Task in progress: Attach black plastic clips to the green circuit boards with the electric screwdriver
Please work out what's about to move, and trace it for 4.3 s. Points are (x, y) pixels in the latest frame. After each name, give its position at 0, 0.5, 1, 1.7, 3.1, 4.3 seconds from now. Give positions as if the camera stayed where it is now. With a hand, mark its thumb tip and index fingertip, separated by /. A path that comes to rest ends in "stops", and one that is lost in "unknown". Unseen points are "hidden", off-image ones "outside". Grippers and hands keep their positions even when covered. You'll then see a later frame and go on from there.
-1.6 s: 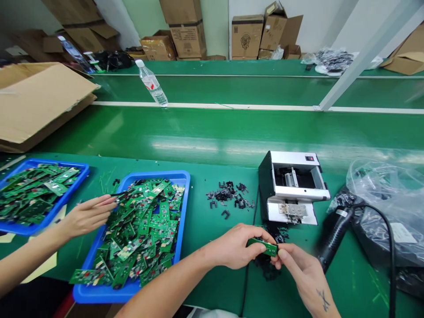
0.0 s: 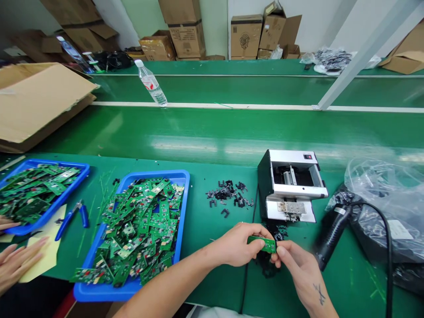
black electric screwdriver: (331, 233) (331, 233) (331, 236) outside (380, 214) (385, 236)
small green circuit board: (263, 244) (261, 243) (256, 217) (260, 212) stops
left hand: (263, 243)/(272, 245) (261, 243)/(269, 246) (258, 217)/(263, 216) (262, 212)/(260, 211) stops
right hand: (278, 248)/(272, 252) (274, 248)/(268, 250) (328, 224)/(348, 224) outside outside/(336, 186) outside/(336, 204)

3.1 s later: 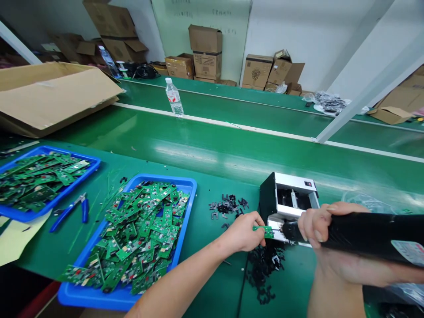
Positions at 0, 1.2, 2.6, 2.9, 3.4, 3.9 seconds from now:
black electric screwdriver: (368, 236) (371, 253) (373, 257) (372, 253) (372, 263) (363, 256)
right hand: outside/(334, 211) outside/(334, 227) outside/(343, 231) outside/(346, 234) (409, 288)/(360, 234) outside/(344, 228)

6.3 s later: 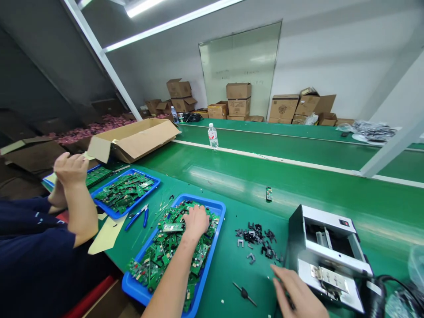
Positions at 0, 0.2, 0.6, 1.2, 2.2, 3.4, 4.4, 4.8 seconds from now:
black electric screwdriver: (374, 302) (374, 302) (374, 302) (374, 302) (374, 302) outside (403, 293) (373, 253)
small green circuit board: hidden hidden (220, 209) (249, 254) (252, 252) (294, 267) (296, 270) (296, 271)
black plastic clip: hidden (251, 257) (252, 260) (261, 261) (265, 253) hidden hidden hidden
left hand: (206, 214)/(203, 211) (204, 212)/(205, 209) (221, 208)/(222, 209) (254, 257)/(252, 255) (260, 256)/(259, 254) (303, 272)/(296, 269) (300, 273)/(298, 272) (301, 274)/(298, 272)
right hand: (269, 284)/(264, 268) (260, 266)/(250, 255) (256, 261)/(248, 256) (263, 260)/(258, 259) (280, 271)/(273, 256) outside outside/(375, 275) outside/(354, 242)

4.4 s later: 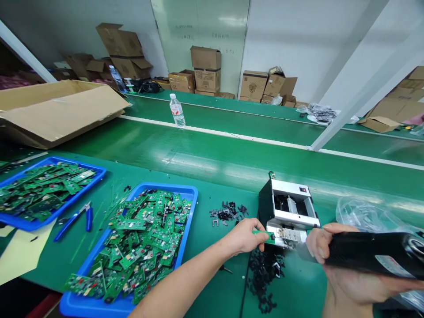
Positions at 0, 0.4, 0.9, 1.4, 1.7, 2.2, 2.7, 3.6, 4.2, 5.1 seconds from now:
black electric screwdriver: (366, 253) (357, 227) (343, 222) (356, 242) (366, 250) (362, 249) (355, 247) (344, 243) (336, 262) (319, 252)
small green circuit board: (264, 236) (264, 236) (264, 236) (265, 236) (265, 236) (265, 236) (265, 237) (264, 237) (250, 238) (253, 236)
left hand: (268, 237)/(266, 236) (268, 238)/(265, 237) (268, 238)/(265, 238) (268, 238)/(266, 238) (267, 238)/(265, 238) (267, 238)/(266, 238) (267, 238)/(265, 238) (267, 238)/(265, 239) (258, 249)/(253, 241) (263, 247)/(255, 248)
right hand: outside/(328, 231) outside/(319, 210) (408, 255)/(305, 212) outside/(318, 224) outside/(331, 233) outside/(322, 238) outside/(326, 229) outside/(311, 231) (351, 255)/(328, 247) (283, 305)/(273, 298)

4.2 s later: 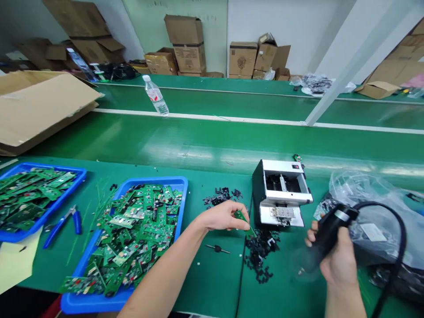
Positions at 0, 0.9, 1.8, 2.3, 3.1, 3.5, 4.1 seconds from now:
black electric screwdriver: (327, 237) (310, 229) stops
small green circuit board: (244, 221) (247, 219) (262, 245) (261, 248) (263, 247) stops
left hand: (252, 230)/(247, 223) (257, 228)/(249, 229) (269, 251)/(268, 247) (268, 254)/(273, 248) (269, 252)/(272, 248) (271, 248)/(273, 245) (271, 248)/(273, 246)
right hand: (342, 225)/(320, 220) (279, 275)/(269, 270) (279, 253)/(277, 254) (275, 257)/(276, 258) (274, 252)/(274, 254) (276, 249)/(274, 250) (277, 250)/(275, 253)

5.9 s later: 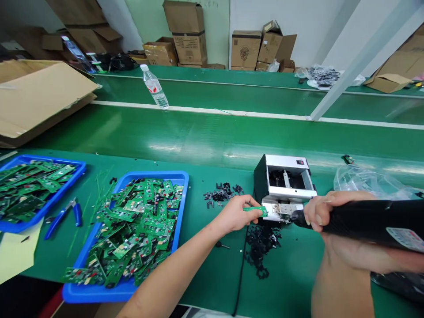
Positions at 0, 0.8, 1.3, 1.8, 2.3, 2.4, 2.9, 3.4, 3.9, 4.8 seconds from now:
black electric screwdriver: (368, 222) (332, 200) (318, 199) (367, 202) (418, 232) (415, 242) (382, 234) (357, 219) (339, 206) (365, 235)
right hand: outside/(334, 200) outside/(303, 189) (417, 236)/(303, 180) outside/(401, 213) outside outside/(401, 218) outside/(342, 209) outside/(348, 198) outside/(319, 189) (419, 253)/(360, 220)

